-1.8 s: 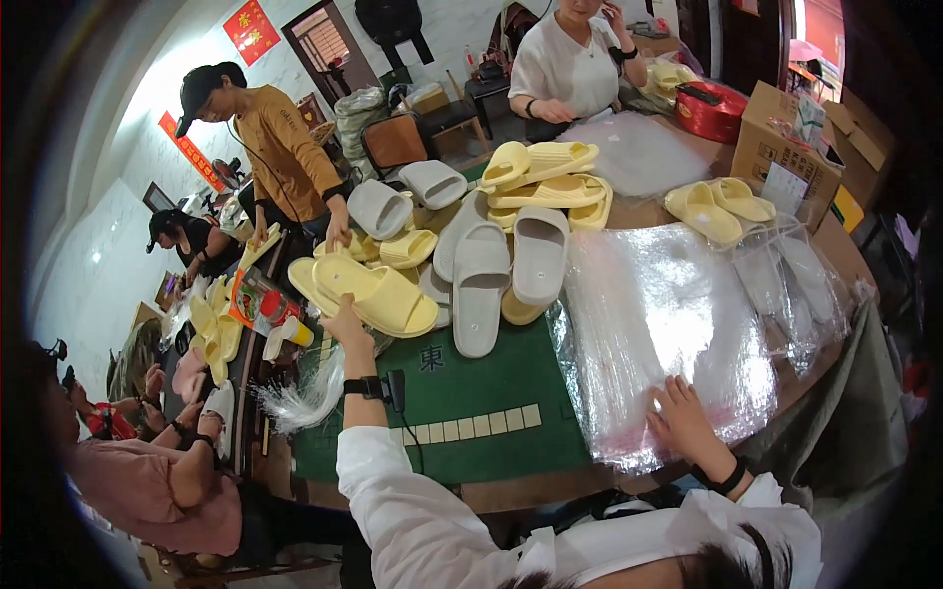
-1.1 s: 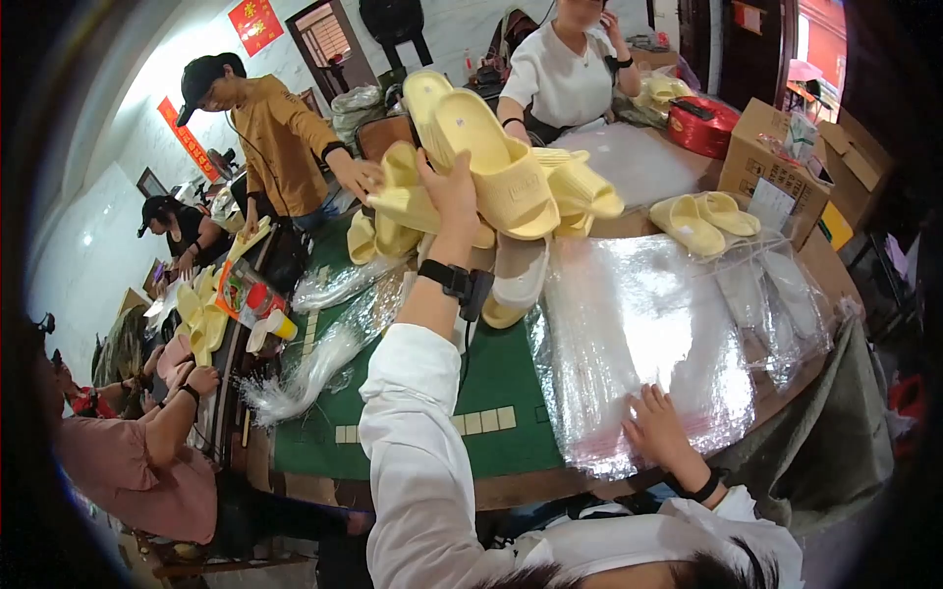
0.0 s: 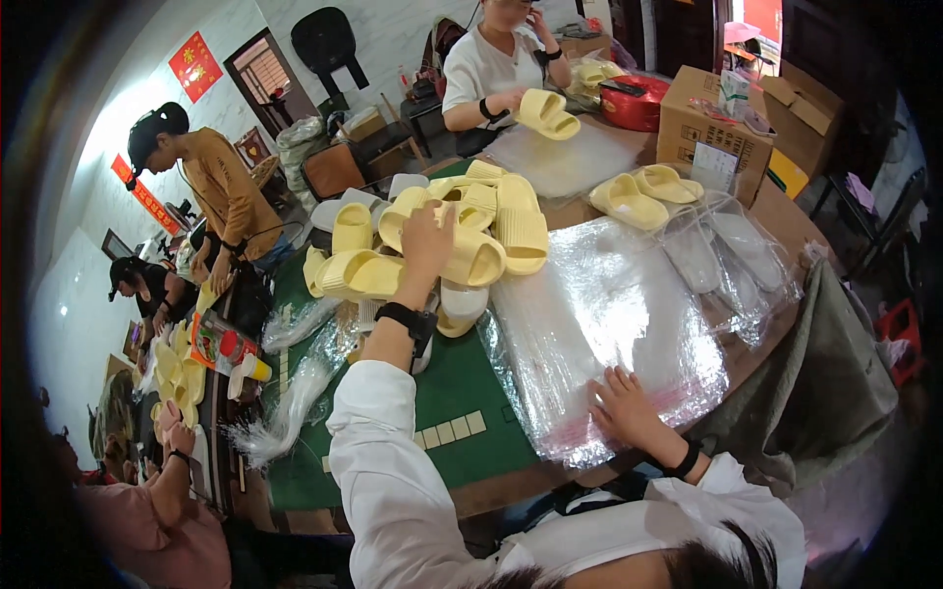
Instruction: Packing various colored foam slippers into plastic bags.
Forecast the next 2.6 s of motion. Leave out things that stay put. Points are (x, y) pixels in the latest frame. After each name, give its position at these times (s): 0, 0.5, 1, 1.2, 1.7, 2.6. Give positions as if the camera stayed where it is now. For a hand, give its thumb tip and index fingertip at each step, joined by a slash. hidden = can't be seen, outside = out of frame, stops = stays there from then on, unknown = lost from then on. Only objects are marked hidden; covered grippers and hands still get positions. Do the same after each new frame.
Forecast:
pair of yellow foam slippers: (497, 233) (499, 237) (516, 247) (532, 250) (606, 325) (613, 322)
left hand: (451, 219)/(433, 201) (513, 240)/(524, 207) (558, 275)/(552, 243) (574, 267)/(560, 245) (618, 363)/(620, 347) (603, 454)/(607, 418)
right hand: (593, 409)/(594, 383) (593, 409)/(593, 383) (590, 410)/(591, 383) (589, 408)/(591, 380) (589, 409)/(592, 383) (642, 335)/(643, 307)

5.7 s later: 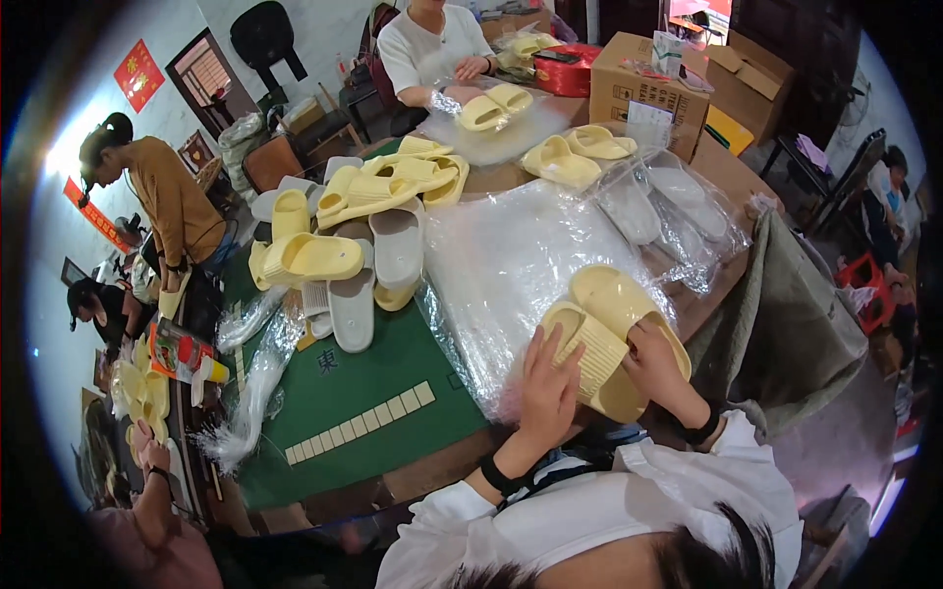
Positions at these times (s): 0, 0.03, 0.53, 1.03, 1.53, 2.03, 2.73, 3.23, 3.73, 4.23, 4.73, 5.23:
pair of yellow foam slippers: (611, 339) (613, 337) (598, 328) (578, 312) (564, 289) (556, 284) (553, 290) (548, 271) (548, 271) (548, 271) (564, 276) (584, 288)
clear plastic bag: (542, 302) (542, 300) (555, 300) (553, 304) (551, 293) (553, 295) (550, 296) (553, 296) (549, 294) (551, 291) (555, 293) (560, 309)
left hand: (576, 370)/(583, 346) (578, 372)/(586, 348) (558, 370)/(526, 329) (553, 385)/(529, 335) (561, 377)/(529, 334) (556, 377)/(530, 336) (568, 383)/(530, 338) (556, 380)/(529, 339) (555, 382)/(535, 339) (549, 383)/(539, 340) (558, 389)/(554, 349) (540, 380)/(515, 345)
right hand: (621, 352)/(623, 334) (619, 350)/(622, 333) (595, 334)/(604, 328) (580, 308)/(591, 310) (574, 325)/(576, 299) (563, 376)/(553, 339) (604, 356)/(597, 316) (567, 367)/(575, 358) (575, 362)/(573, 348) (585, 363)/(584, 339) (583, 368)/(564, 320) (608, 339)/(607, 316)

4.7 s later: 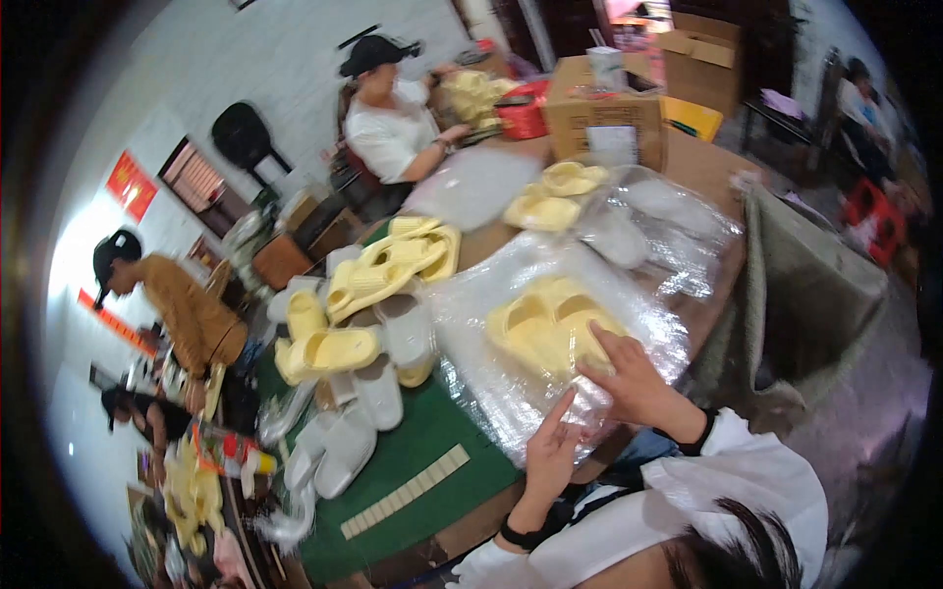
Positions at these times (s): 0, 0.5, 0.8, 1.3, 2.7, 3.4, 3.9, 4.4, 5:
pair of yellow foam slippers: (554, 327) (576, 333) (555, 337) (549, 190) (577, 260) (618, 273) (611, 254) (653, 221) (820, 267)
clear plastic bag: (560, 339) (571, 352) (554, 355) (551, 212) (589, 261) (622, 274) (619, 253) (664, 218) (826, 268)
bagged pair of yellow slippers: (557, 196) (557, 196) (557, 196) hidden (587, 197) (608, 198) (596, 183) (635, 178) (806, 191)
bagged pair of grey slippers: (651, 228) (651, 228) (651, 228) (651, 228) (684, 225) (679, 220) (664, 177) (710, 130) hidden
left hand: (580, 427)/(569, 391) (560, 423)/(531, 396) (586, 436)/(579, 413) (593, 433)/(586, 411) (592, 439)/(580, 414) (594, 438)/(583, 412) (597, 436)/(586, 408) (601, 434)/(587, 405) (759, 397)/(773, 359)
right hand: (600, 402)/(569, 364) (617, 370)/(610, 350) (616, 355)/(605, 335) (569, 216)/(554, 205) (671, 247)/(667, 232) (692, 247)/(694, 248) (684, 218)/(680, 211) (732, 204)/(726, 184) (901, 308)/(909, 286)

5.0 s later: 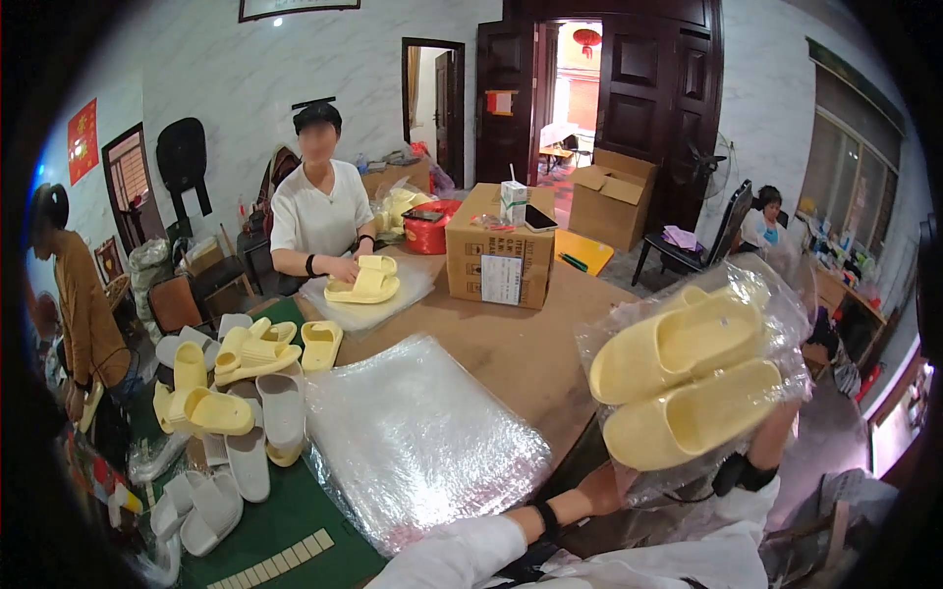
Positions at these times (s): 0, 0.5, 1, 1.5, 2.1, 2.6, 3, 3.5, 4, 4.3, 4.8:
pair of yellow foam slippers: (685, 380) (710, 401) (680, 416) (666, 406) (613, 446) (637, 470) (608, 469) hidden hidden hidden hidden
clear plastic bag: (695, 380) (721, 407) (683, 427) (684, 406) (621, 448) (647, 474) (618, 470) hidden hidden hidden hidden
bagged pair of grey slippers: hidden hidden hidden (745, 446) (682, 445) hidden hidden hidden hidden hidden hidden
left hand: (630, 497)/(642, 463) (608, 491)/(603, 492) (621, 488)/(632, 472) (605, 499)/(602, 500) (595, 494)/(596, 494) (623, 496)/(619, 498) (599, 492)/(596, 496) (609, 495)/(607, 495) (544, 501)/(544, 484) (387, 496)/(388, 479) (295, 440)/(292, 416)
right hand: (781, 398)/(791, 377) (781, 434)/(787, 414) (756, 421)/(753, 407) (716, 400)/(722, 392) (630, 451)/(619, 440) (671, 495)/(675, 492) (651, 473)/(653, 472) (632, 487)/(643, 487) (574, 442)/(572, 439) (466, 461)/(463, 456) (317, 578)/(296, 549)

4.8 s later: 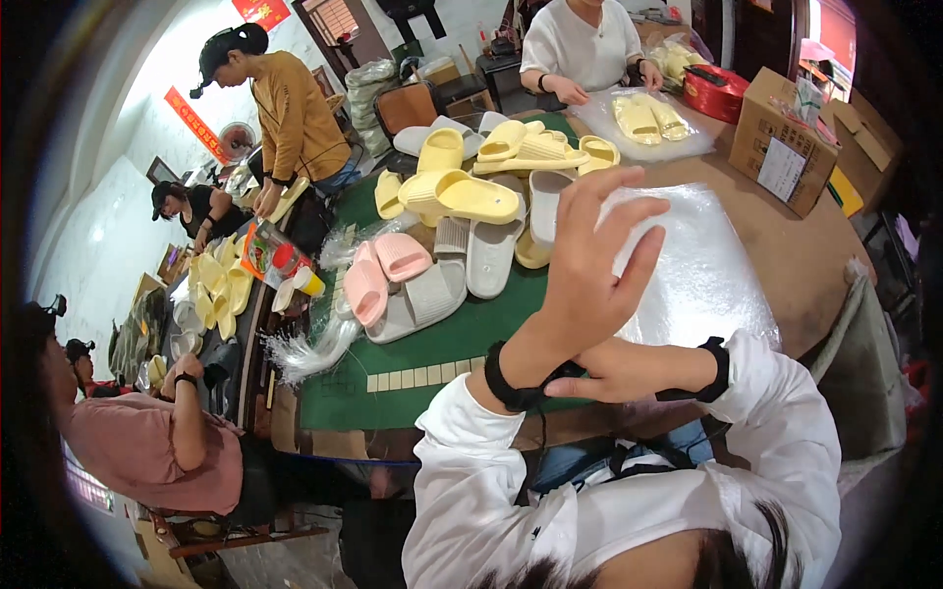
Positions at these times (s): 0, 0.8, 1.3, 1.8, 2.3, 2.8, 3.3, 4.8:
pair of pink foam slippers: (385, 272) (385, 272) (385, 272) (385, 272) (374, 266) (387, 247) (408, 200) (672, 280)
left hand: (644, 232)/(656, 205) (716, 336)/(708, 318) (543, 273)/(530, 242) (377, 264)/(347, 260) (366, 262)/(359, 247) (381, 255)/(378, 238) (380, 204)/(383, 201) (660, 392)/(674, 369)
right hand: (557, 398)/(541, 359) (563, 293)/(549, 264) (677, 355)/(674, 326) (665, 371)/(662, 339) (661, 376)/(659, 346) (665, 375)/(665, 345) (661, 371)/(660, 342) (678, 349)/(664, 359)

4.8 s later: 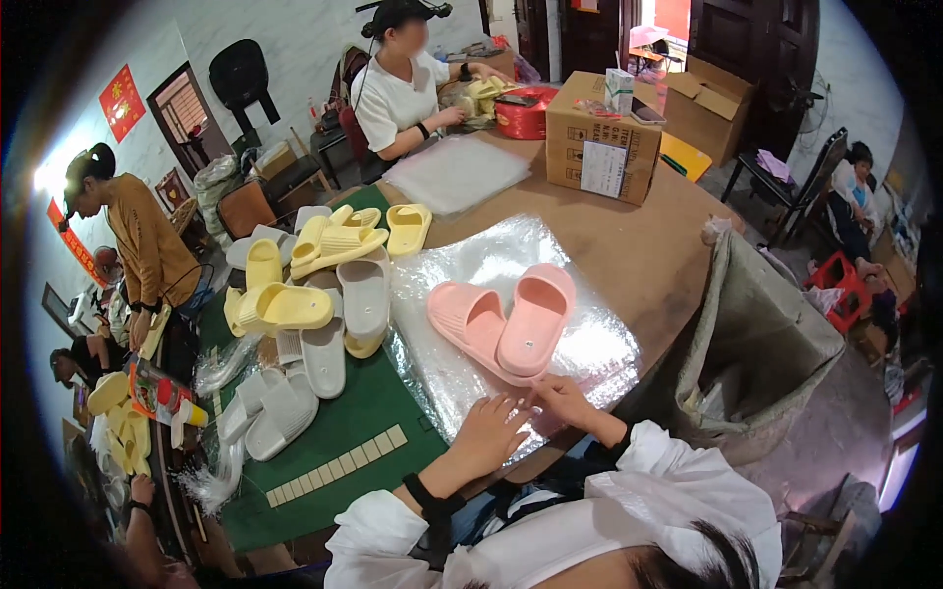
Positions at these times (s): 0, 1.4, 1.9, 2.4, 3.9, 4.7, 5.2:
pair of pink foam slippers: (504, 324) (523, 300) (509, 314) (522, 285) (539, 313) (530, 311) (540, 320)
left hand: (525, 435)/(529, 410) (519, 431)/(525, 409) (519, 405)/(527, 390) (493, 353)/(504, 345) (493, 386)/(492, 358) (536, 417)/(547, 396) (543, 419)/(538, 392)
right hand: (531, 387)/(523, 399) (575, 292)/(574, 265) (508, 321)/(501, 313) (529, 288)/(524, 275) (470, 354)/(463, 359) (514, 326)/(516, 308) (565, 342)/(557, 308)

